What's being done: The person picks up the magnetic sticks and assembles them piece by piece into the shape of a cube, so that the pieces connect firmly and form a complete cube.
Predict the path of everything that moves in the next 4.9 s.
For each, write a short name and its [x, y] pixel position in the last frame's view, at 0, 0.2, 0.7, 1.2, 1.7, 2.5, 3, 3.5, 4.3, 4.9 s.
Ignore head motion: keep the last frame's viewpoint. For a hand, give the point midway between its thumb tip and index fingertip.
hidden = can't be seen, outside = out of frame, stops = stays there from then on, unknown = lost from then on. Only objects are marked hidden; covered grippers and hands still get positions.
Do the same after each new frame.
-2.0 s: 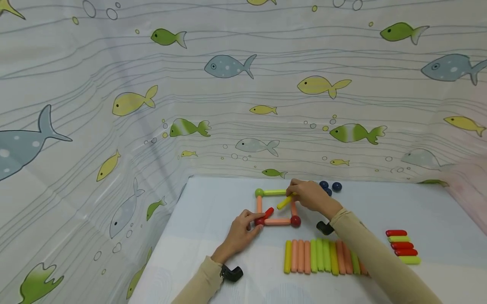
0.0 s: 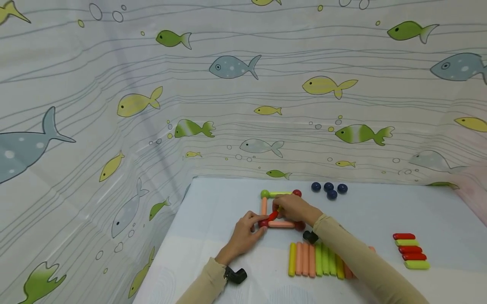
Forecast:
long yellow magnetic stick: [292, 259] [292, 259] [292, 259] [292, 259] [292, 259] [291, 261] [281, 235] [263, 212] stops
right hand: [272, 216] [272, 216] [272, 216] [274, 213] [302, 212] [286, 255] [274, 230] [257, 210] [282, 197] [308, 188]

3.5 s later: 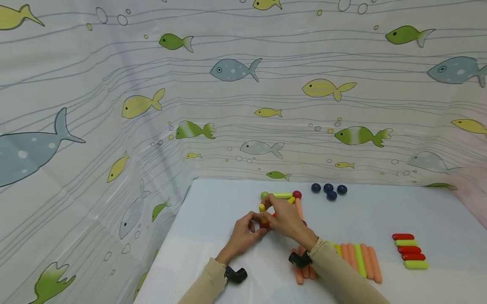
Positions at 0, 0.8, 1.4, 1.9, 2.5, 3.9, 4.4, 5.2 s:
dark blue magnetic ball: [316, 188] [316, 188] [315, 188] [284, 186] [262, 202] stops
long pink magnetic stick: [298, 269] [298, 269] [298, 269] [298, 269] [298, 269] [299, 272] [290, 267] [278, 202]
left hand: [260, 226] [259, 222] [261, 222] [261, 221] [261, 217] [261, 201] stops
right hand: [257, 211] [282, 197] [308, 189] [280, 185] [257, 202] [291, 273] [289, 275] [278, 201]

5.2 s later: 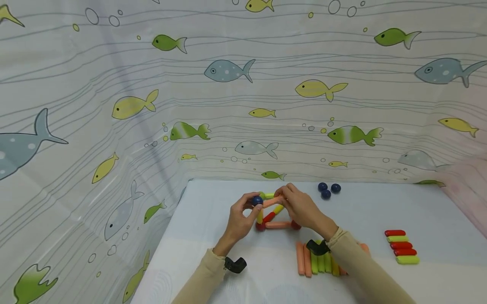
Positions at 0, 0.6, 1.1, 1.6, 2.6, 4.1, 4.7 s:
dark blue magnetic ball: [326, 194] [326, 194] [326, 194] [326, 195] [296, 196] stops
long pink magnetic stick: [301, 258] [301, 258] [301, 258] [301, 258] [301, 258] [297, 223] [296, 212]
left hand: [257, 201] [258, 201] [267, 200] stops
right hand: [273, 200] [275, 198] [278, 196] [320, 191] [294, 197] [291, 218] [291, 208]

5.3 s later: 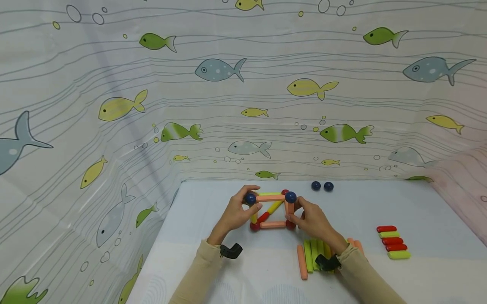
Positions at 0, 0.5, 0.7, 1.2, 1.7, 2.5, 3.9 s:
long pink magnetic stick: [302, 262] [302, 262] [302, 262] [302, 262] [302, 262] [296, 260] [265, 210]
right hand: [286, 214] [290, 215] [295, 226] [287, 221] [288, 222] [289, 260] [262, 215]

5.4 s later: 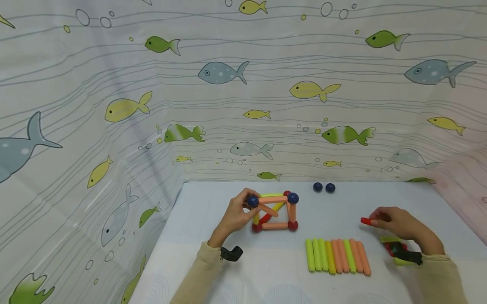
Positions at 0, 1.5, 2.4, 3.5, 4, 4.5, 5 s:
short red magnetic stick: [369, 222] [281, 221] hidden [284, 220] stops
left hand: [255, 203] [256, 204] [256, 204] [256, 205] [256, 205] [255, 206] [255, 220]
right hand: [359, 222] [276, 228] [275, 223] [283, 223] [284, 224] [285, 223] [286, 228]

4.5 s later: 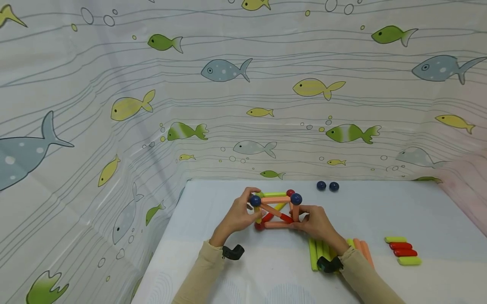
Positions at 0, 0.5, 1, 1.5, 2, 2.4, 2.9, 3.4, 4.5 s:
long yellow magnetic stick: [281, 206] [281, 206] [293, 213] [288, 217] [283, 213] [280, 211] [279, 212] [279, 212] hidden
long yellow magnetic stick: [258, 215] [258, 215] [257, 196] [260, 191] hidden hidden hidden hidden hidden
dark blue magnetic ball: [256, 201] [255, 201] [258, 183] [263, 178] stops
long pink magnetic stick: [276, 199] [275, 200] [268, 195] [265, 192] [265, 191] [264, 190] stops
dark blue magnetic ball: [296, 199] [296, 200] [280, 209] [269, 208] [270, 208] [267, 209] [263, 209] stops
long pink magnetic stick: [295, 214] [295, 215] [279, 223] [267, 221] [268, 219] hidden hidden hidden hidden
short red magnetic stick: [287, 219] [287, 220] [272, 220] hidden hidden hidden hidden hidden hidden
left hand: [258, 205] [258, 218] [251, 207] [251, 201] [274, 205] [269, 208] [265, 208] stops
right hand: [288, 222] [289, 227] [277, 243] [270, 234] [274, 211] stops

